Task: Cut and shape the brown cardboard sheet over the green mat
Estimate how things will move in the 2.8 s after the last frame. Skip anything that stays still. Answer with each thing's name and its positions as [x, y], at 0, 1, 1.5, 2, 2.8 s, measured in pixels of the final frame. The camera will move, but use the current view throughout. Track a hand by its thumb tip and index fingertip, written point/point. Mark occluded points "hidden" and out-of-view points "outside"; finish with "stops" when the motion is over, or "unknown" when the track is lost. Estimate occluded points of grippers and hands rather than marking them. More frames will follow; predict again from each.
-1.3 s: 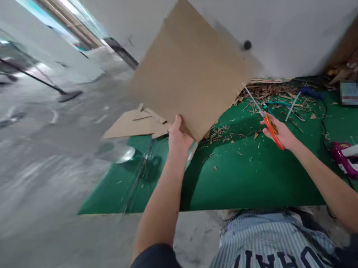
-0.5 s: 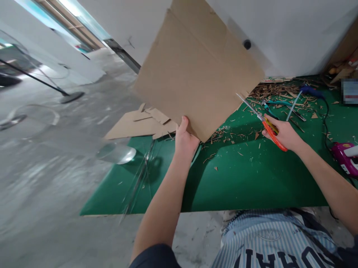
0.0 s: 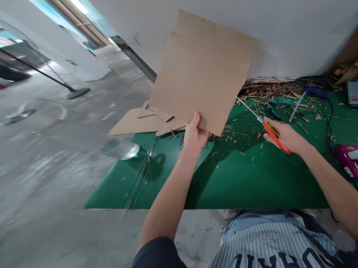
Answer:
large brown cardboard sheet: [204, 73] [228, 31] [226, 30] [228, 33] [238, 36]
orange and yellow scissors: [266, 126] [265, 118] [263, 121] stops
left hand: [196, 112]/[196, 109] [216, 84]/[209, 76] [217, 82]/[208, 71] [217, 82]/[208, 73] [220, 87]/[216, 81]
right hand: [263, 136]/[262, 118] [260, 126]/[258, 115] [257, 130]/[263, 123] unknown

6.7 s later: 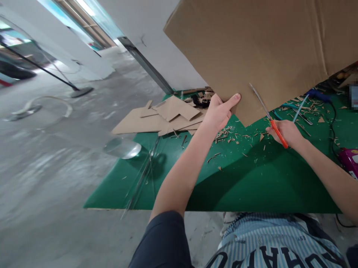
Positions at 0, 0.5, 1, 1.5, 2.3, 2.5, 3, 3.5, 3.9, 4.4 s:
large brown cardboard sheet: [264, 39] [262, 37] [253, 41] [246, 45] [227, 54] [239, 62] [204, 44] [183, 38] [197, 46] [201, 51]
orange and yellow scissors: [272, 122] [271, 121] [271, 128] [272, 129] [283, 116] [290, 117] [277, 120] [264, 127] stops
right hand: [266, 127]/[274, 132] [265, 125]/[276, 133] [264, 136]/[276, 137] [270, 140]/[282, 135] [271, 122]/[268, 119] [271, 121]/[270, 115] [268, 124]/[268, 128] [255, 132]/[267, 141] stops

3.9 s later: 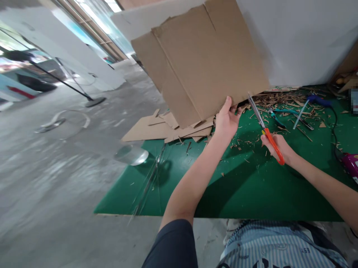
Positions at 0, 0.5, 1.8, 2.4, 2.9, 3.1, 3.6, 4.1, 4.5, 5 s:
large brown cardboard sheet: [201, 61] [204, 65] [203, 59] [210, 64] [212, 63] [210, 64] [212, 60] [216, 62] [224, 66] [228, 74]
left hand: [230, 96]/[230, 96] [227, 94]/[227, 94] [231, 94]/[227, 94] [235, 97]/[231, 96] [237, 97]/[234, 95] [236, 98]/[232, 95] [242, 101]/[239, 103] [243, 102]/[241, 105] [248, 106]/[246, 107] [249, 107]/[247, 110]

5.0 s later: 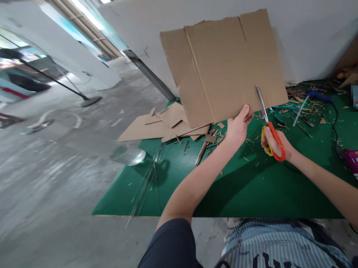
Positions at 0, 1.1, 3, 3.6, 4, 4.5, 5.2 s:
large brown cardboard sheet: [225, 69] [238, 50] hidden [177, 106] [191, 109] [192, 105] [185, 111]
black-handled knife: hidden hidden hidden hidden hidden [266, 117] [249, 110]
left hand: [247, 104]/[245, 107] [262, 112]/[264, 120] unknown
right hand: [263, 127]/[265, 144] [269, 123]/[273, 139] [272, 136]/[282, 133] [307, 121]/[306, 119] [316, 123]/[315, 119] [271, 124]/[265, 127] [253, 114]/[259, 119]

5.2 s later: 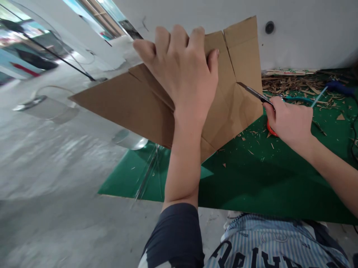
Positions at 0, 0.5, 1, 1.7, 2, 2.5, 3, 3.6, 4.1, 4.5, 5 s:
large brown cardboard sheet: [187, 93] [187, 90] [188, 92] [191, 89] [191, 90] [196, 88] [198, 88] stops
black-handled knife: [262, 98] [258, 103] [258, 105] [262, 104] [264, 103] [264, 101] [261, 103] [264, 99] [267, 97] stops
left hand: [210, 53]/[206, 37] [210, 55]/[204, 42] [213, 56]/[204, 43] [217, 56]/[210, 43] [217, 55]/[209, 43] [239, 46]/[225, 34] [239, 46]/[224, 44] [241, 47]/[226, 42] [244, 47]/[229, 45] [243, 48]/[231, 41] [245, 49]/[232, 43]
right hand: [266, 103]/[271, 110] [262, 110]/[266, 114] [261, 112]/[256, 109] [265, 109]/[262, 106] [267, 109]/[266, 106] [263, 107]/[258, 102] [261, 109]/[257, 105] [264, 104]/[260, 106] [270, 101]/[263, 102] [270, 100]/[264, 104] [270, 101]/[263, 106]

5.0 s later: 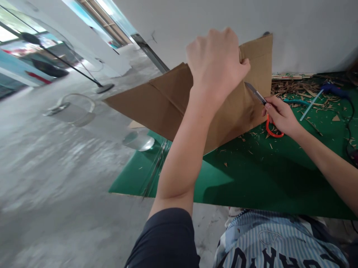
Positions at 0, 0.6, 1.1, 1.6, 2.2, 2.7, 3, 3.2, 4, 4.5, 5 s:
black-handled knife: [263, 100] [266, 97] [267, 98] [266, 95] [259, 95] [256, 93] [253, 94] [253, 95] [251, 100] [249, 99] [250, 104]
left hand: [243, 61]/[231, 55] [243, 60]/[233, 65] [243, 60]/[233, 62] [242, 60]/[233, 64] [245, 57]/[238, 58] [241, 60]/[234, 59] [239, 62]/[235, 58] [239, 62]/[235, 57] [238, 59]/[231, 53] [241, 62]/[234, 55] [240, 61]/[232, 53]
right hand: [266, 105]/[261, 109] [268, 103]/[262, 105] [267, 103]/[266, 107] [266, 96]/[273, 107] [266, 98]/[270, 101] [263, 96]/[272, 103] [258, 96]/[261, 106] unknown

